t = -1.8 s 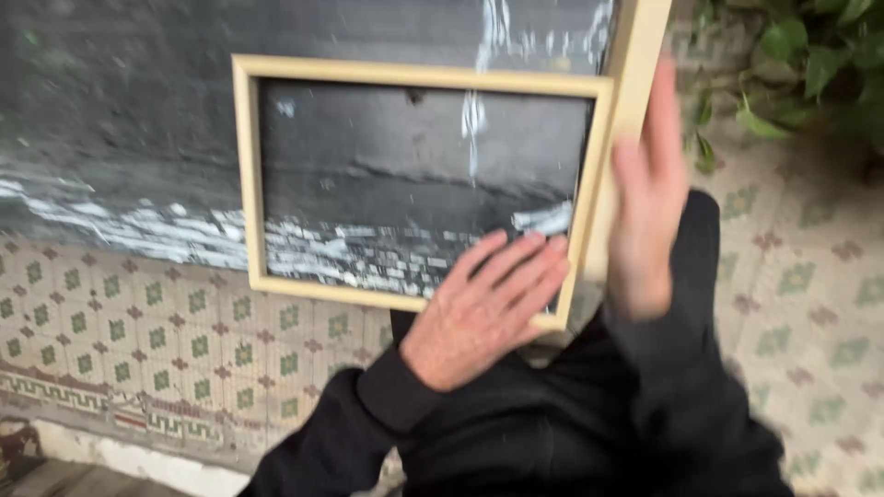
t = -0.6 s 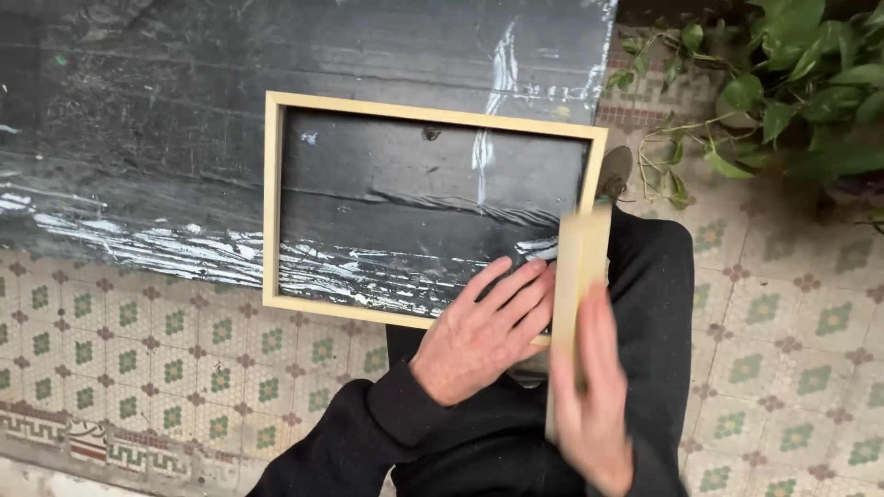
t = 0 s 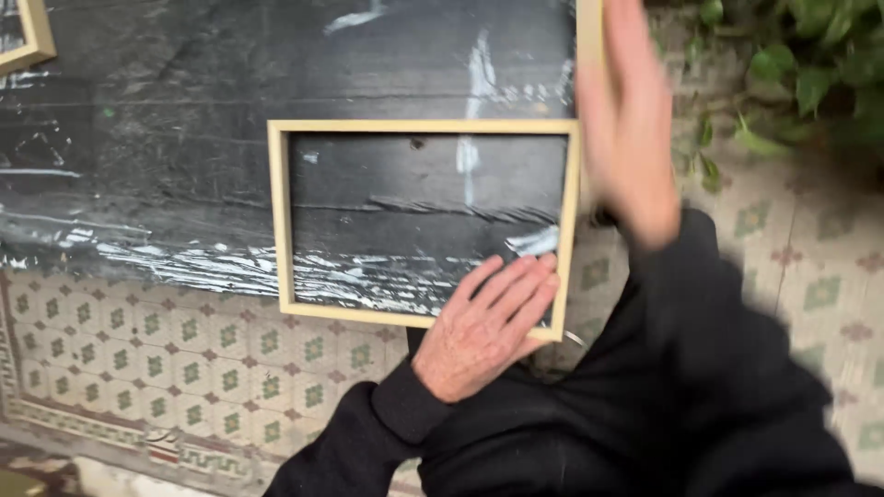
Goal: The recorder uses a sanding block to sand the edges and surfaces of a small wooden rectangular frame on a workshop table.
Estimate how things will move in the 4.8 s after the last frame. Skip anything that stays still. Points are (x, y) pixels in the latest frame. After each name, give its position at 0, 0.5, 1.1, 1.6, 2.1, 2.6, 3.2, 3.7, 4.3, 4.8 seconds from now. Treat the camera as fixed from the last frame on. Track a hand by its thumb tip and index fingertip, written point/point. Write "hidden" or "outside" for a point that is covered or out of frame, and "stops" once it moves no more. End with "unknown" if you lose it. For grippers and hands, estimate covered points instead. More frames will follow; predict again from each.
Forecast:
rectangular wooden frame: (425, 225) (451, 216) (451, 216) (451, 216) (423, 215) (484, 375) (474, 353) (437, 213) (480, 157) (479, 180)
wooden sanding block: (591, 62) (682, 254) (686, 280) (679, 282) (689, 287) (727, 310) (698, 308) (680, 307) (615, 314) (615, 301)
left hand: (540, 341)/(554, 277) (566, 305)/(554, 245) (540, 372)/(585, 276) (520, 343)/(542, 333) (437, 142)/(441, 100) (448, 239)/(452, 216) (358, 256)/(359, 234) (331, 204)/(319, 194) (385, 154)/(369, 151) (552, 339)/(572, 291)
right hand: (587, 96)/(608, 54) (677, 262)/(701, 214) (684, 290)/(706, 242) (675, 294)/(696, 246) (692, 298)/(707, 246) (759, 315)/(755, 248) (725, 317)/(718, 252) (708, 319)/(702, 250) (639, 328)/(634, 254) (641, 325)/(643, 254)

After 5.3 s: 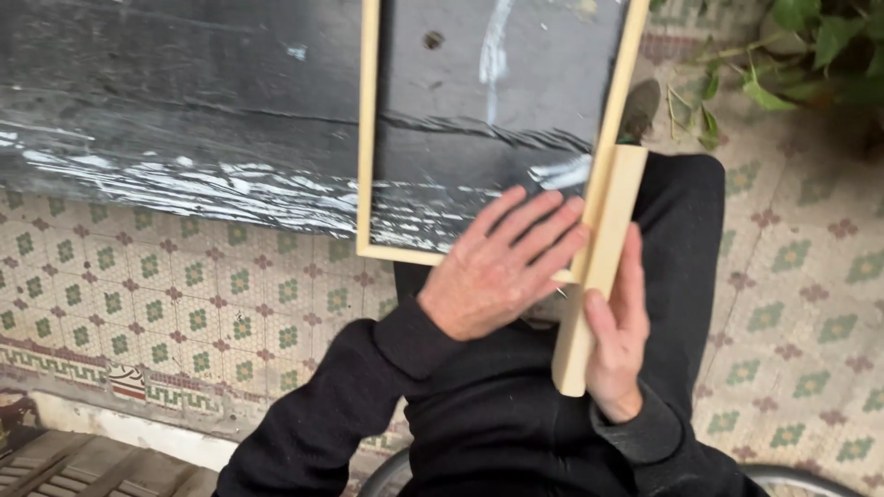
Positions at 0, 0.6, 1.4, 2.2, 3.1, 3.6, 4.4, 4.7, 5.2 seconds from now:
rectangular wooden frame: (490, 110) (497, 98) (486, 101) (475, 87) (472, 85) (472, 92) (489, 102) (497, 102) (500, 88)
wooden sanding block: (599, 269) (587, 296) (585, 288) (583, 127) (596, 85) (591, 109) (616, 184) (629, 117) outside
left hand: (559, 282)/(582, 222) (561, 280)/(578, 227) (553, 292)/(577, 231) (541, 275)/(570, 221) (536, 276)/(563, 223) (540, 275)/(568, 220) (561, 300)/(584, 166) (566, 303)/(584, 169) (557, 302)/(589, 168)
right hand: (597, 272)/(635, 206) (592, 274)/(634, 209) (587, 283)/(624, 221) (588, 131)/(595, 83) (592, 103)/(601, 52) (601, 104)/(603, 53) (602, 218)/(644, 157) (614, 171)/(659, 101) outside

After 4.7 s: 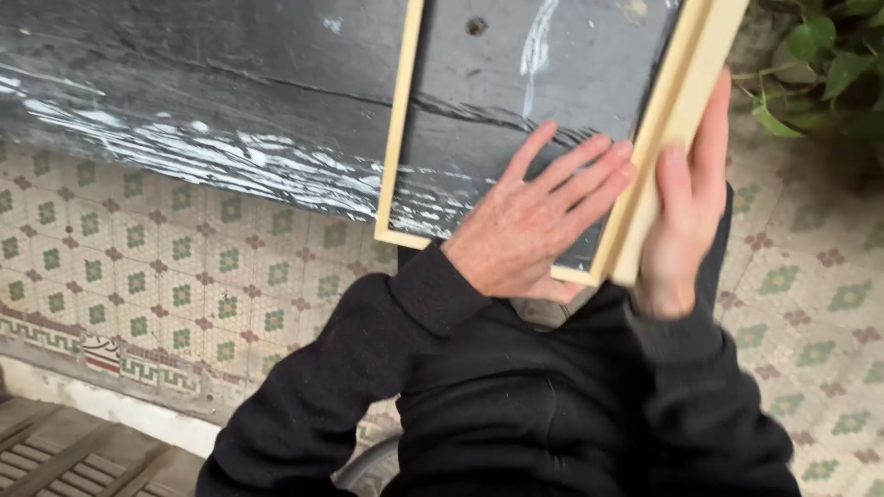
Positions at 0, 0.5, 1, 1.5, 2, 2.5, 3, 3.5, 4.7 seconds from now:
rectangular wooden frame: (539, 90) (546, 74) (536, 95) (530, 85) (521, 87) (527, 84) (531, 79) (547, 91) (563, 73)
wooden sanding block: (680, 117) outside outside outside outside outside outside outside (661, 207)
left hand: (586, 304)/(624, 167) (580, 303)/(633, 166) (578, 302)/(639, 169) (583, 288)/(619, 173) (578, 287)/(587, 180) (576, 286)/(592, 177) (578, 285)/(605, 170) (588, 294)/(640, 164) (602, 302)/(639, 161)
right hand: (660, 171)/(710, 104) outside outside outside outside outside outside outside (655, 218)/(702, 161)

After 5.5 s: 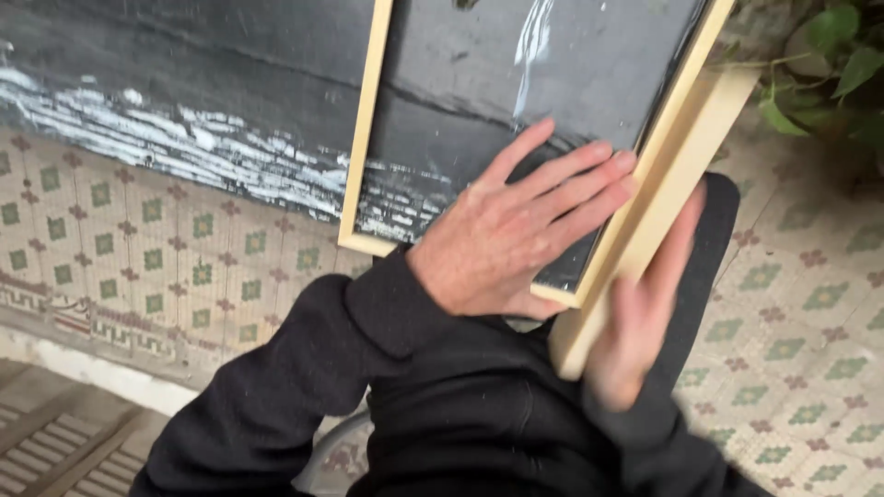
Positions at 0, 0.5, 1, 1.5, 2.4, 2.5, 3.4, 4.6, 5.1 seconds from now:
rectangular wooden frame: (522, 76) (526, 66) (519, 67) (551, 28) (533, 45) (539, 29) (540, 40) (528, 46) (518, 52)
wooden sanding block: (658, 221) (667, 184) (684, 122) outside outside outside outside (673, 168) (626, 210)
left hand: (571, 325)/(624, 170) (560, 324)/(613, 173) (556, 323)/(617, 173) (556, 311)/(624, 173) (552, 307)/(616, 171) (553, 307)/(618, 169) (555, 308)/(618, 174) (550, 306)/(608, 170) (554, 309)/(597, 171)
right hand: (631, 254)/(696, 186) (648, 221)/(718, 141) (682, 140)/(746, 78) outside outside outside outside (666, 171)/(742, 83) (602, 228)/(668, 153)

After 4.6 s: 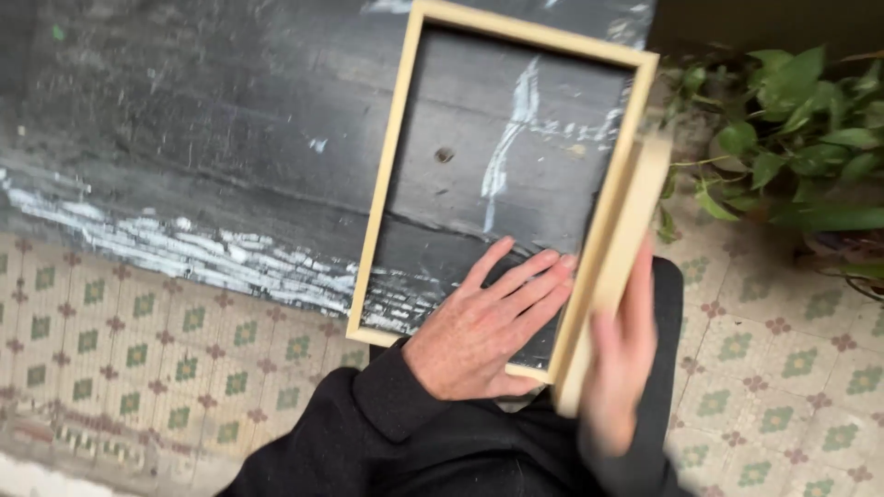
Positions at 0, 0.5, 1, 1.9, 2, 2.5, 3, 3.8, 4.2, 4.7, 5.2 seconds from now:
rectangular wooden frame: (497, 193) (490, 197) (493, 201) (500, 192) (502, 195) (501, 196) (501, 196) (471, 193) (483, 190) (473, 193) (468, 206)
wooden sanding block: (615, 273) (583, 307) (600, 231) (668, 258) (667, 305) (662, 337) (676, 347) (664, 330) (595, 253) (651, 53) (656, 31)
left hand: (534, 390)/(567, 276) (538, 393)/(559, 277) (530, 384)/(562, 278) (532, 393)/(552, 279) (531, 390)/(547, 284) (544, 369)/(544, 348) (633, 32)/outside (610, 103)/(612, 45) (603, 127)/(622, 3) (593, 144)/(612, 31) (600, 140)/(620, 25)
right hand: (608, 277)/(653, 212) (567, 322)/(607, 264) (578, 267)/(616, 214) (673, 283)/(693, 244) (668, 315)/(686, 280) (671, 337)/(680, 299) (684, 351)/(693, 311) (668, 336)/(676, 293) (598, 275)/(624, 217) (644, 75)/(690, 8) (652, 58)/outside

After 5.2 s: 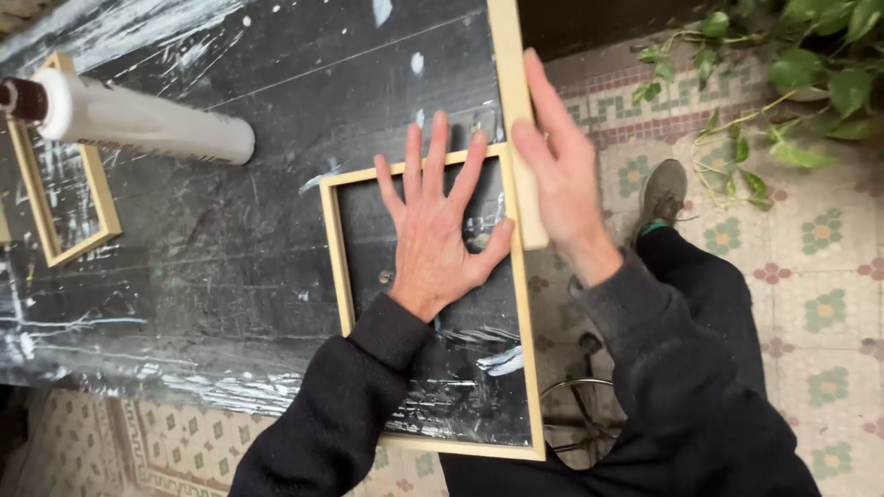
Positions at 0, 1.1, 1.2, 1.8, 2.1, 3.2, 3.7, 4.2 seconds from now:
rectangular wooden frame: (435, 301) (435, 293) (430, 288) (430, 288) (430, 288) (356, 406) (329, 405) (285, 366)
wooden sanding block: (517, 117) (618, 103) (667, 190) (699, 361) (695, 371) (722, 409) (740, 426) (743, 436)
left hand: (516, 216)/(483, 127) (510, 213)/(480, 115) (528, 241)/(521, 148) (517, 455)/(524, 436) (550, 352)/(515, 316) outside outside (322, 339)/(268, 335)
right hand: (520, 142)/(537, 69) (617, 100)/(645, 25) (680, 198)/(700, 132) (716, 387)/(722, 321) (714, 398)/(718, 330) (756, 436)/(747, 343) (774, 459)/(765, 360) (784, 477)/(770, 370)

